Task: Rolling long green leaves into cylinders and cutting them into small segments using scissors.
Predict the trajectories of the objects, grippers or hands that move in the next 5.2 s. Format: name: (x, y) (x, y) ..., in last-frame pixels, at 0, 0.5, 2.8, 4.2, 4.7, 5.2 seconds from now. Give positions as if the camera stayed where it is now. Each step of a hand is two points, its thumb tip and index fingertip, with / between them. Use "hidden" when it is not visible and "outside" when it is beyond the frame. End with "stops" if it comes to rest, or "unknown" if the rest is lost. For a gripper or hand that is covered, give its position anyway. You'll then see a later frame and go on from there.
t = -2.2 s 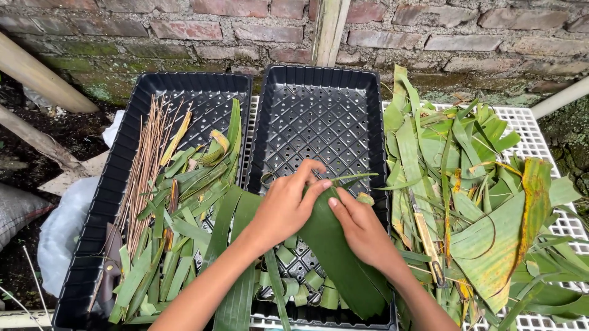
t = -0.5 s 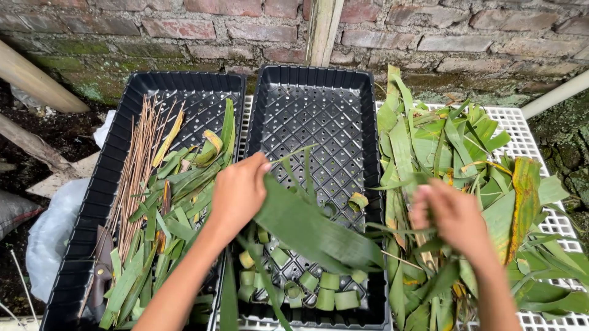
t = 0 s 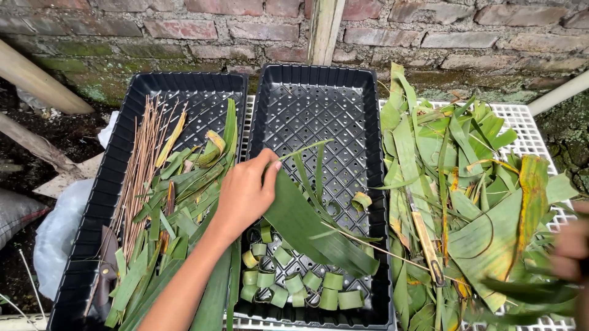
wide green banana leaf piece: (299, 219) (304, 226) (250, 213) (303, 216) (288, 221) (254, 218)
bundle of long green leaf strips: (534, 292) hidden hidden hidden (352, 264) (363, 241)
left hand: (275, 164)/(276, 171) (297, 194)/(305, 197) (234, 161)/(237, 176) (309, 191)/(305, 198) (306, 192)/(301, 201) (276, 158)/(280, 167)
right hand: outside/(569, 211) (324, 193)/(311, 200) unknown

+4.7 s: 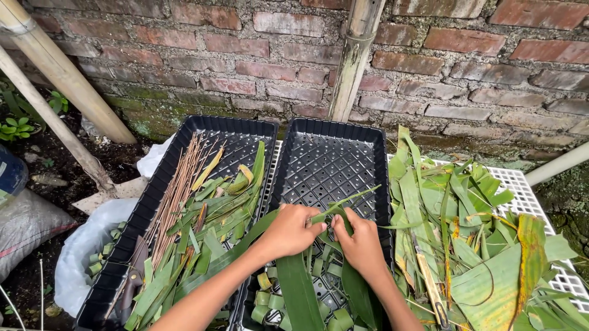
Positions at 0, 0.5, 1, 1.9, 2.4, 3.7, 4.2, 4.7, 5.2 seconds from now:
wide green banana leaf piece: (308, 244) (278, 240) (280, 238) (321, 252) (321, 254) (308, 255) (254, 230) (303, 228) (311, 240)
bundle of long green leaf strips: (364, 290) (373, 270) (480, 285) (365, 290) (371, 291) (375, 282) (375, 284) (375, 286) (357, 279)
left hand: (326, 219)/(321, 227) (302, 190)/(304, 199) (289, 178)/(282, 194) (330, 208)/(327, 204) (324, 215)/(325, 197) (318, 215)/(329, 202) (247, 173)/(253, 167) (313, 184)/(319, 169) (325, 203)/(318, 186)
right hand: (337, 218)/(335, 230) (360, 225)/(351, 239) (473, 229)/(459, 238) (337, 218)/(319, 216) (331, 223)/(319, 224) (336, 226)/(334, 243) unknown

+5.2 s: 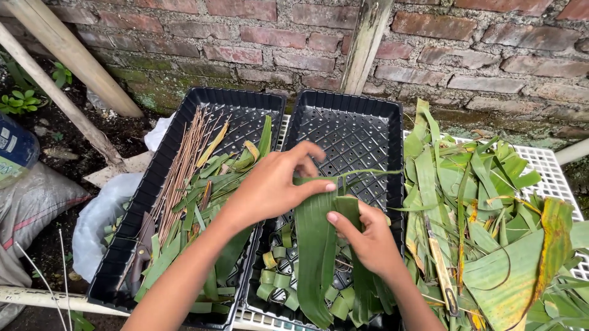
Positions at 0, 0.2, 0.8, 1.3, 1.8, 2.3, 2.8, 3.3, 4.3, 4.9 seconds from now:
wide green banana leaf piece: (315, 225) (317, 225) (319, 226) (319, 227) (318, 232) (321, 231) (232, 191) (278, 195) (305, 204) (311, 199)
bundle of long green leaf strips: (364, 267) (371, 266) (359, 262) (350, 272) (358, 286) (369, 280) (481, 256) (414, 262) (347, 262) (353, 266)
left hand: (332, 187)/(324, 167) (321, 194)/(316, 200) (325, 189)/(324, 199) (327, 190)/(321, 196) (326, 198)/(316, 207) (321, 195)/(316, 207) (221, 144)/(213, 157) (276, 175)/(281, 174) (322, 189)/(315, 196) (323, 193)/(326, 199)
right hand: (329, 216)/(333, 223) (341, 220)/(347, 232) (348, 202)/(338, 218) (341, 201)/(319, 195) (330, 212)/(320, 206) (337, 205)/(333, 223) (496, 212)/(478, 224) (415, 209)/(395, 215) (332, 194)/(315, 197) (336, 193)/(327, 204)

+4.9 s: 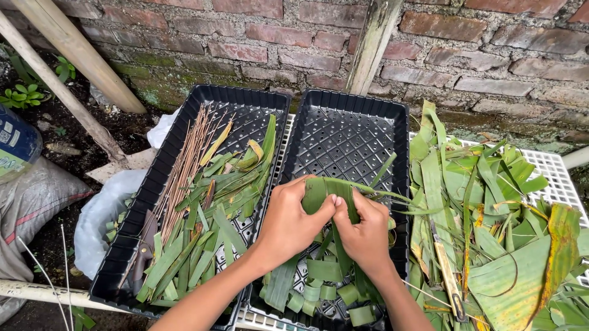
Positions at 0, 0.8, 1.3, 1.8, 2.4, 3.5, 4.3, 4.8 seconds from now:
wide green banana leaf piece: (318, 202) (319, 199) (238, 216) (276, 208) (329, 209) (347, 226) (347, 226) (350, 217)
bundle of long green leaf strips: (359, 271) (369, 268) (511, 273) (410, 264) (339, 274) (370, 290) stops
left hand: (330, 196)/(333, 203) (325, 188)/(329, 203) (233, 138)/(236, 156) (271, 142)/(276, 158) (321, 169)/(328, 180) (338, 204)/(330, 213) (336, 200)/(330, 216) (340, 205)/(338, 218)
right hand: (342, 196)/(333, 207) (341, 195)/(340, 222) (583, 220)/(570, 218) (441, 207)/(420, 216) (340, 203)/(323, 177) (347, 207)/(353, 226) (347, 209)/(333, 204) (348, 206)/(348, 220)

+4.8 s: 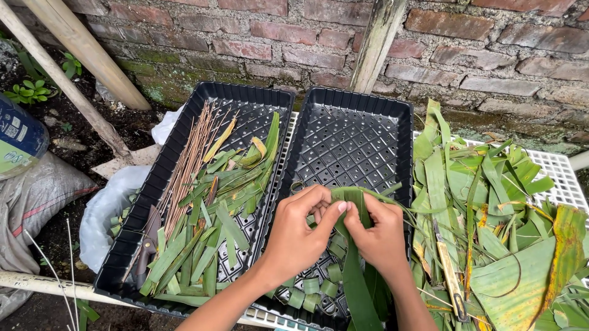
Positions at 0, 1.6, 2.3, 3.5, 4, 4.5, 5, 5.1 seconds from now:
wide green banana leaf piece: (350, 216) (249, 154) (363, 190) hidden (501, 203) stops
bundle of long green leaf strips: (373, 290) hidden (375, 251) (446, 308) (407, 270) (420, 247) (442, 233) (437, 240)
left hand: (340, 204)/(338, 217) (235, 128)/(240, 131) (378, 191)/(374, 189) unknown

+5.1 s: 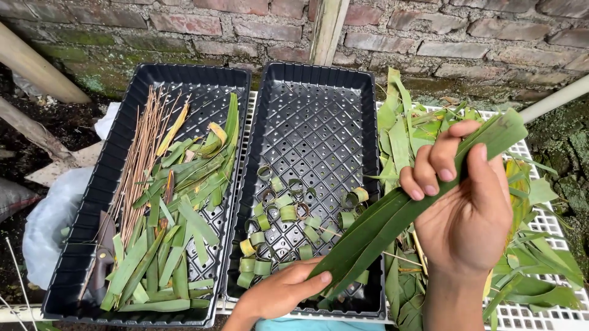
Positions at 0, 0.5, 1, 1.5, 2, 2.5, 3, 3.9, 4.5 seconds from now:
bundle of long green leaf strips: (400, 210) (371, 214) (361, 210) (324, 225) (324, 236) (323, 241) (319, 238) (318, 246) (318, 250)
left hand: (331, 271)/(342, 270) (384, 242)/(382, 234) (373, 231)/(352, 241) (326, 217)/(336, 225) (322, 216)/(339, 205) (314, 224)/(327, 210) (315, 217)/(315, 208) (315, 213)/(343, 220) (324, 225)/(343, 240)
right hand: (474, 149)/(456, 132) (414, 157)/(388, 147) (397, 147)/(376, 138) (347, 198)/(329, 187) (334, 244)/(310, 235) (336, 242)/(308, 229) (332, 249)/(308, 235) (337, 262)/(305, 244) (350, 239)/(332, 209)

